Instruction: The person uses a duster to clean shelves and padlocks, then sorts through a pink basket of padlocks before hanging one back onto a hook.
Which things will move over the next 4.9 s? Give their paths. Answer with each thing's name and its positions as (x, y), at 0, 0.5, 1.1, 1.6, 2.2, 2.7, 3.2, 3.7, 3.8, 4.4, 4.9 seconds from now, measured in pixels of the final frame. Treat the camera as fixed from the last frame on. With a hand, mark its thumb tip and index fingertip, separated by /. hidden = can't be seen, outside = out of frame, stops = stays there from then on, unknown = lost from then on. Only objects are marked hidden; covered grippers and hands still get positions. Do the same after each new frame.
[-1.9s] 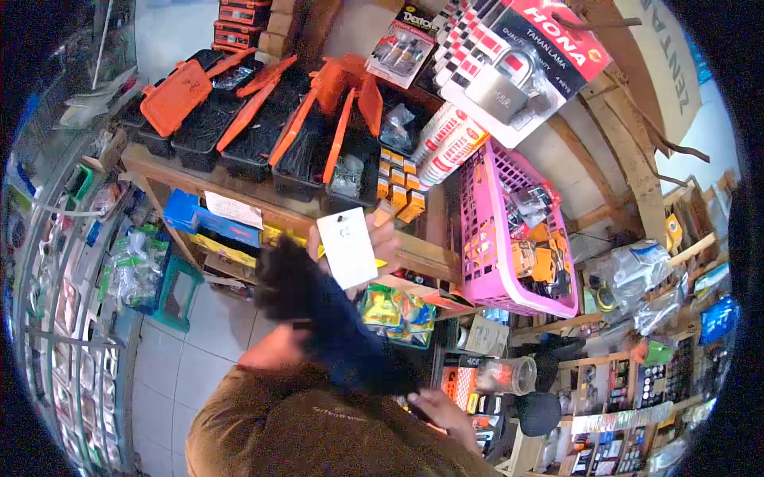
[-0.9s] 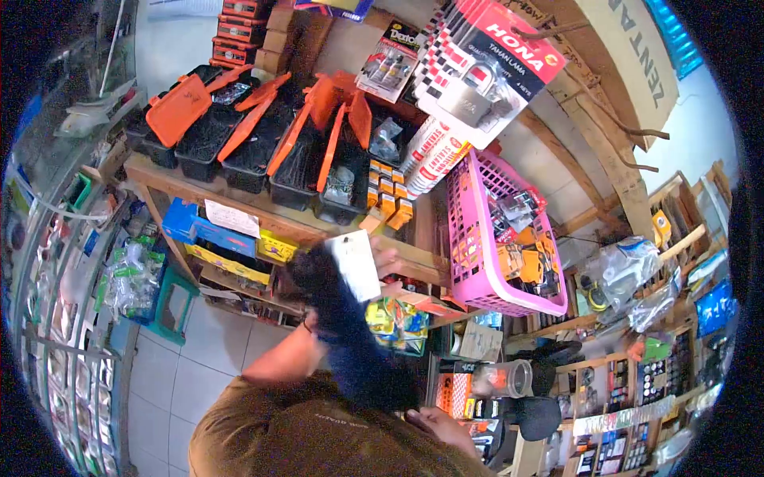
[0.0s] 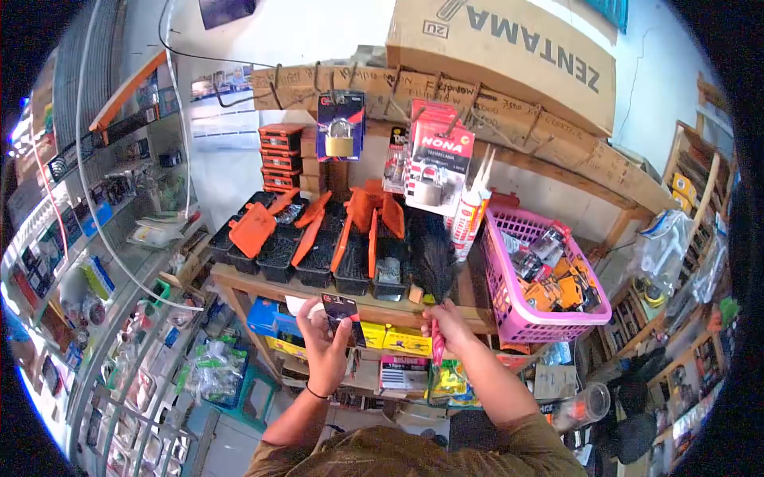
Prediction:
black feather duster with pink handle: (432, 262) (439, 276) (444, 278) (444, 268) (440, 261) (452, 240) stops
brass padlock on dark blue card: (343, 320) (332, 104) (336, 126) (340, 134) (340, 134) hidden hidden hidden hidden hidden hidden
small padlock on orange card: hidden hidden hidden hidden (514, 291) (514, 291) (514, 294) (525, 295) (525, 296) (535, 302) (535, 302)
left hand: (346, 319)/(324, 300) (338, 96)/(304, 72) (344, 128)/(313, 108) (363, 181)/(342, 163) (437, 281)/(434, 268) (498, 269)/(499, 258) (515, 278)/(522, 274) (527, 281)/(528, 279) (528, 282)/(528, 280) (531, 270)/(531, 262) (538, 267)/(539, 252)
right hand: (429, 310)/(433, 303) (430, 316)/(439, 308) (438, 318)/(444, 305) (442, 316)/(452, 300) (439, 308)/(440, 304) (562, 352)/(563, 337) (557, 280)/(552, 274) (555, 288)/(552, 282) (561, 278)/(562, 272) (558, 287)/(556, 282) (564, 268)/(562, 269)

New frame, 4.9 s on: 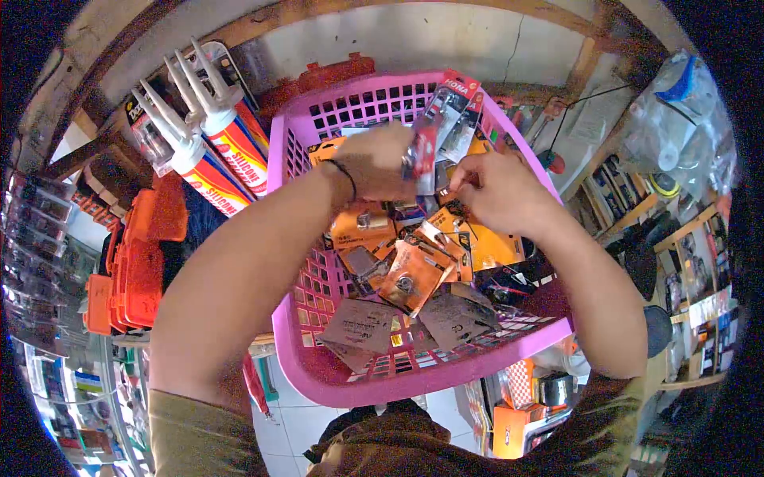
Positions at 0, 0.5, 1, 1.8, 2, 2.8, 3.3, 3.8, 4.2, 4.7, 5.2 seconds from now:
silver padlock on red HONA card: (423, 153) (391, 114) (413, 186) (417, 146) (406, 133) (405, 178) stops
small padlock on orange card: (412, 277) (412, 277) (412, 277) (412, 277) (412, 277) (402, 269) (375, 255) (383, 232) (378, 271) (387, 252) (387, 252)
small padlock on orange card: (439, 248) (439, 248) (439, 248) (439, 248) (439, 248) (428, 273) (408, 253) (411, 231) (404, 258) (415, 254) (415, 254)
small padlock on orange card: (454, 236) (454, 236) (454, 236) (454, 236) (454, 236) (454, 236) (454, 236) (441, 238) (431, 254) (433, 226) (433, 226)
brass padlock on yellow-orange card: (325, 153) (325, 153) (325, 153) (345, 172) (349, 174) (341, 173) stops
left hand: (406, 196)/(408, 158) (403, 138)/(377, 114) (378, 214)/(385, 187) (326, 176)/(326, 154) (341, 178)/(339, 157) (400, 273)/(429, 236) (382, 242)/(392, 221) (389, 225)/(390, 207) (377, 266)/(379, 240) (426, 316)/(437, 303) (446, 333)/(445, 332)
right hand: (466, 188)/(464, 189) (443, 192)/(443, 184) (439, 197)/(442, 169) (430, 110)/(429, 121) (416, 86)/(417, 89) (421, 260)/(427, 232) (426, 250)/(415, 220) (447, 203)/(436, 189) (426, 217)/(412, 204) (446, 195)/(441, 182) (447, 211)/(445, 205)

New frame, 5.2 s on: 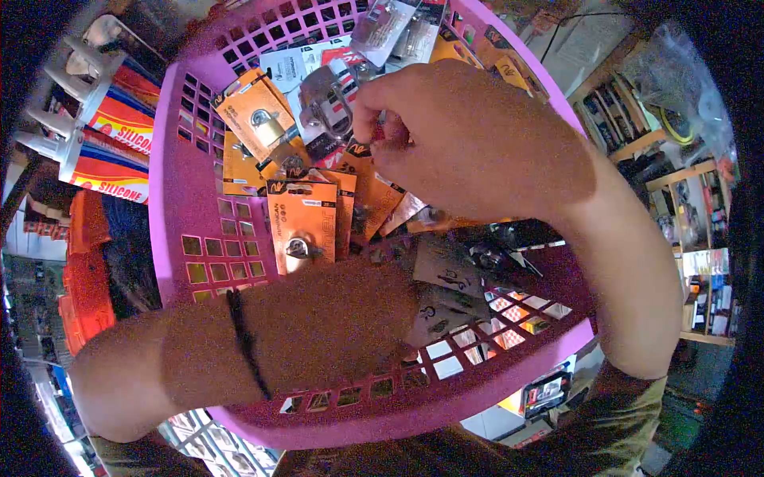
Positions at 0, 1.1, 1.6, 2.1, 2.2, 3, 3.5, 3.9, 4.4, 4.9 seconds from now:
brass padlock on dark blue card: hidden (401, 222) (398, 229) (399, 229) (400, 229) (397, 225) (395, 223) (391, 201) (402, 163) hidden
brass padlock on red-orange card with grey back: hidden hidden (411, 315) (412, 284) (413, 284) (429, 281) (406, 277) (397, 299) stops
left hand: (407, 339)/(407, 331) (383, 289)/(364, 265) (406, 364)/(402, 329) (448, 327)/(449, 293) (459, 329)/(472, 289) (435, 288)/(441, 273) (346, 272)/(358, 253) (340, 251)/(352, 228) (428, 280)/(450, 254) unknown
right hand: (394, 144)/(391, 134) (444, 222)/(446, 202) (445, 214)/(428, 202) (448, 210)/(435, 198) (449, 212)/(436, 200) (460, 214)/(432, 204) (435, 198)/(428, 183) (425, 168)/(410, 164) (396, 130)/(416, 120) unknown

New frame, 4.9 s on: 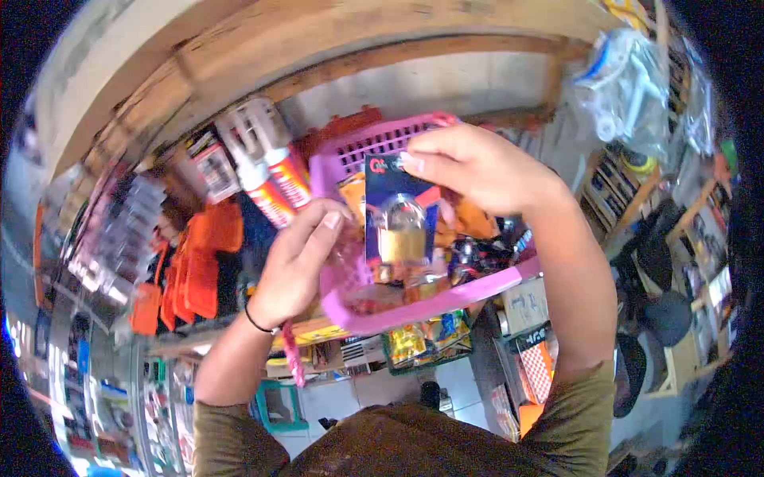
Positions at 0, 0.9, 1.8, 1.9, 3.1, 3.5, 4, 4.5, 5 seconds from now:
black feather duster with pink handle: (260, 248) (268, 274) (281, 367) (281, 379) (290, 382) (307, 377) (322, 375) (327, 352) (322, 368)
brass padlock on dark blue card: (401, 217) (236, 411) (213, 391) (211, 390) (194, 378) (205, 378) (223, 379) (217, 377) (211, 379)
left hand: (339, 216)/(348, 229) (214, 409)/(224, 386) (182, 378)/(195, 348) (180, 377)/(198, 346) (177, 384)/(201, 349) (198, 379)/(226, 346) (190, 381)/(227, 343) (178, 377)/(215, 335) (188, 388)/(208, 353)
right hand: (406, 161)/(420, 193) (273, 332)/(279, 345) (354, 435)/(348, 424) (358, 435)/(355, 426) (370, 423)/(379, 418) (388, 431)/(397, 424) (400, 428)/(400, 419) (397, 421)/(395, 411) (399, 422)/(397, 406)

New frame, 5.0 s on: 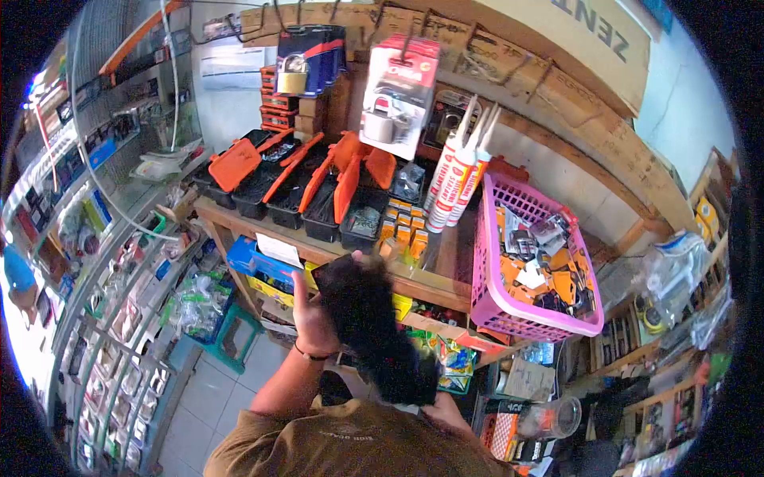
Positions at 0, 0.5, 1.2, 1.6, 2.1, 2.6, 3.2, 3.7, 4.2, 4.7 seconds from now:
black feather duster with pink handle: (376, 332) (351, 355) (373, 326) (373, 339) (358, 347) (363, 359) (414, 337) (407, 354) (421, 346) (430, 336)
brass padlock on dark blue card: (334, 277) (325, 289) (324, 281) (353, 275) (367, 276) (395, 290) (411, 279) (452, 284) (445, 275) (418, 271)
left hand: (290, 268)/(355, 251) (270, 281)/(341, 260) (288, 272)/(355, 252) (311, 264)/(379, 252) (322, 271)/(397, 264) (349, 263)/(418, 262) (386, 260)/(447, 262) (413, 260)/(478, 272) (407, 252)/(472, 261) (387, 248)/(444, 257)
right hand: (414, 412)/(415, 398) (415, 408)/(416, 398) (424, 408)/(418, 398) (419, 408)/(422, 399) (417, 415)/(415, 408) (421, 418)/(419, 411) (434, 422)/(436, 415) (437, 426)/(438, 421) (440, 426)/(438, 420) (441, 421)/(442, 417)

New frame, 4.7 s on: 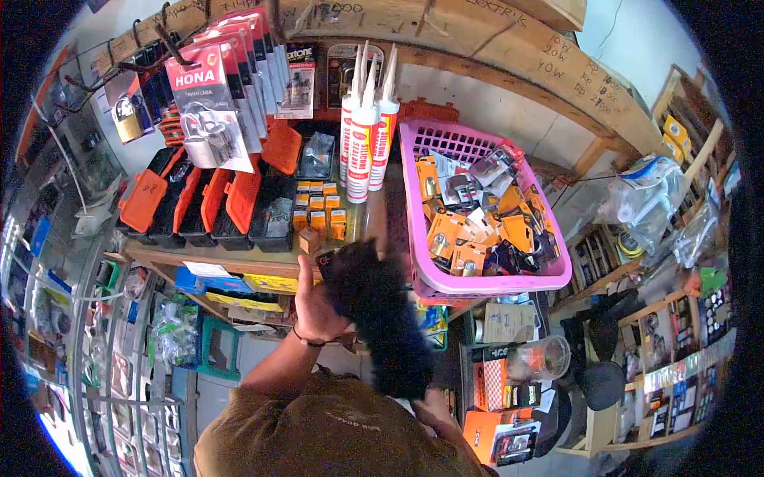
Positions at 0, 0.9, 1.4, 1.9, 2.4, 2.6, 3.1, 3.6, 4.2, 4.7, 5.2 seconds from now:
black feather duster with pink handle: (380, 316) (345, 345) (360, 329) (376, 328) (378, 322) (382, 321) (377, 324) (362, 326) (360, 341) (349, 331) (348, 338)
brass padlock on dark blue card: (332, 267) (307, 279) (297, 272) (299, 284) (304, 287) (295, 284) (300, 285) (300, 287) (313, 290) (296, 288) (298, 278)
left hand: (290, 253)/(360, 243) (265, 257)/(324, 247) (263, 260)/(320, 248) (267, 259)/(326, 250) (269, 262)/(323, 251) (260, 259)/(322, 250) (270, 261)/(330, 255) (279, 262)/(322, 255) (294, 273)/(301, 275) (282, 268)/(323, 256) (279, 269)/(330, 258)
right hand: (412, 402)/(415, 396) (396, 407)/(405, 402) (391, 406)/(403, 404) (387, 407)/(399, 400) (390, 406)/(401, 402) (388, 406)/(398, 403) (393, 408)/(402, 406) (391, 409)/(397, 407) (390, 415)/(396, 414) (382, 412)/(391, 407) (387, 414)/(394, 414)

